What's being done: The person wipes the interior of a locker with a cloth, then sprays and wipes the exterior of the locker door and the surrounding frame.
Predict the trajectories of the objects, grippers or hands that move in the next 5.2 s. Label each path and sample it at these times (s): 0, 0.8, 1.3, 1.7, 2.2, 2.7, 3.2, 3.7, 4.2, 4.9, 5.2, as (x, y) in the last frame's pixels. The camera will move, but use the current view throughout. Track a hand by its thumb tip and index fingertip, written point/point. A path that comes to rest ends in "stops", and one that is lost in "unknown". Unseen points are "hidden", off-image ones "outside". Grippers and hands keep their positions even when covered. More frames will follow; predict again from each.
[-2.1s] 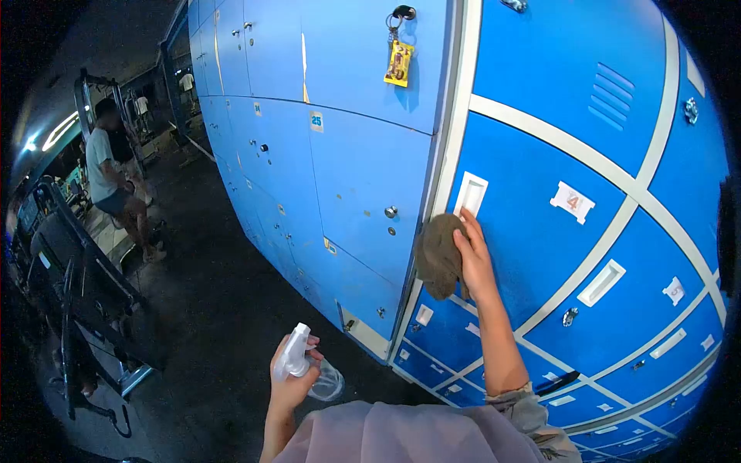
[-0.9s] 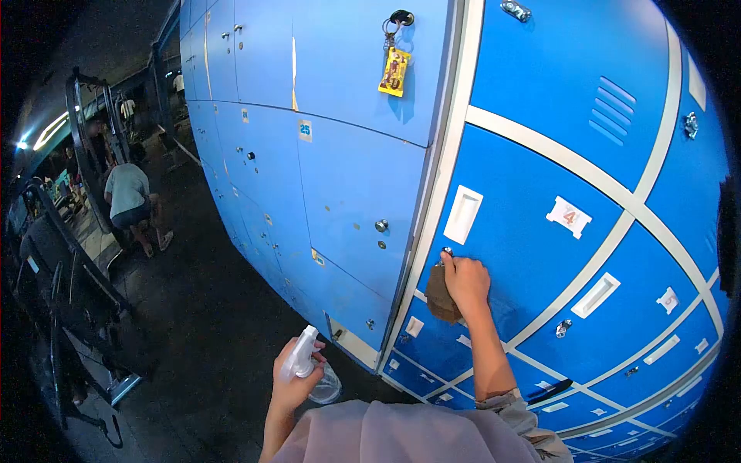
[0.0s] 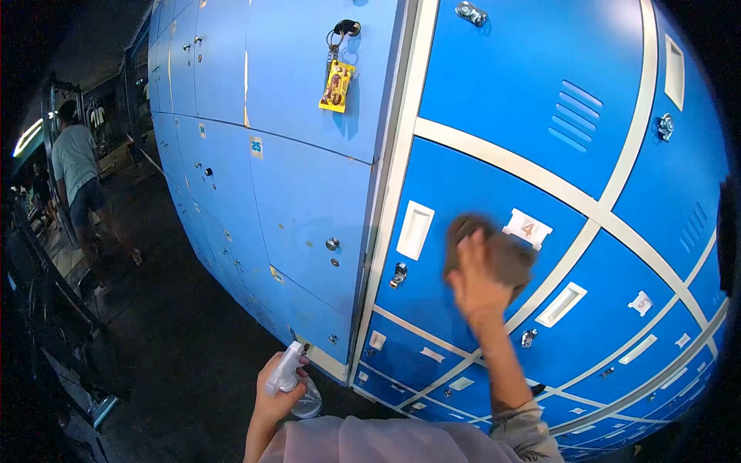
dark brown cleaning cloth: (489, 255) (455, 223) (505, 259) (512, 275) (495, 396) (695, 341) (717, 196) hidden hidden (693, 216) (706, 189)
clear plastic spray bottle: (295, 381) (296, 387) (302, 396) (366, 398) (628, 352) (622, 395) (550, 427) (526, 417) (528, 411) (540, 405) (538, 408)
left hand: (305, 385)/(302, 358) (307, 390)/(303, 365) (312, 399)/(308, 371) (376, 404)/(376, 377) (632, 354)/(649, 288) (627, 393)/(642, 347) (557, 427)/(560, 388) (535, 425)/(536, 386) (529, 418)/(544, 376) (549, 410)/(555, 378) (549, 414)/(550, 385)
right hand: (451, 275)/(461, 239) (424, 247)/(433, 208) (486, 276)/(495, 244) (491, 291)/(502, 264) (500, 377)/(483, 374) (681, 372)/(693, 349) (703, 208)/(715, 179) unknown

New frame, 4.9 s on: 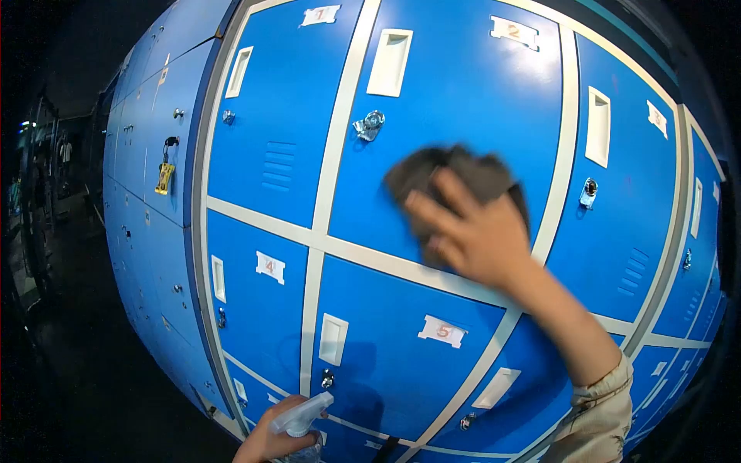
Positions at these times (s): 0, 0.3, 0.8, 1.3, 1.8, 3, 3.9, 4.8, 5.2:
dark brown cleaning cloth: (455, 197) (460, 152) (409, 239) (482, 39) (404, 239) (421, 1) (470, 36) (366, 227) (446, 175)
clear plastic spray bottle: (301, 431) (296, 432) (286, 437) (293, 435) (241, 408) (236, 401) (259, 410) (256, 412) (253, 411)
left hand: (319, 441)/(320, 407) (315, 444)/(313, 413) (304, 449)/(302, 415) (308, 450)/(313, 418) (254, 424)/(267, 390) (246, 418)/(257, 380) (277, 426)/(281, 401) (271, 427)/(278, 402) (267, 426)/(273, 401)
right hand: (438, 240)/(417, 200) (446, 185)/(429, 148) (406, 287)/(377, 263) (457, 47)/(455, 20) (396, 284)/(371, 248) (395, 9)/outside (442, 45)/(446, 15) (341, 262)/(324, 218) (419, 204)/(411, 153)

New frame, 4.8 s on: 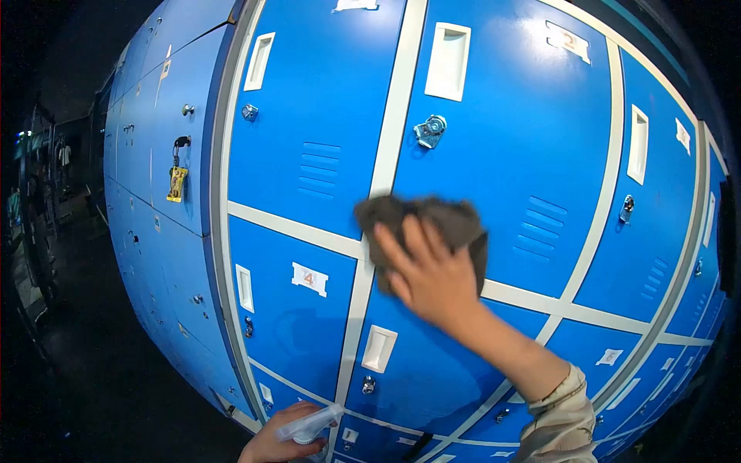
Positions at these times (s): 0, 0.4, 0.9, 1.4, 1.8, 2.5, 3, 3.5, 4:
dark brown cleaning cloth: (423, 240) (511, 191) (504, 283) (590, 138) (567, 215) (568, 241) (490, 350) (357, 444) outside
clear plastic spray bottle: (310, 434) (304, 432) (306, 429) (313, 427) (315, 428) (325, 447) (377, 457) outside (181, 429)
left hand: (329, 447)/(331, 420) (321, 444)/(324, 418) (324, 443)/(326, 415) (325, 441)/(339, 407) (333, 441)/(336, 415) (343, 453)/(350, 428) outside/(398, 439) outside/(291, 443) (199, 440)/(187, 413)
right hand: (394, 276)/(380, 231) (480, 218)/(478, 167) (470, 314)/(471, 272) (560, 146)/(567, 108) (547, 241)/(548, 202) (556, 253)/(562, 217) (506, 368)/(495, 341) (376, 427)/(351, 425) (223, 438)/(204, 438)

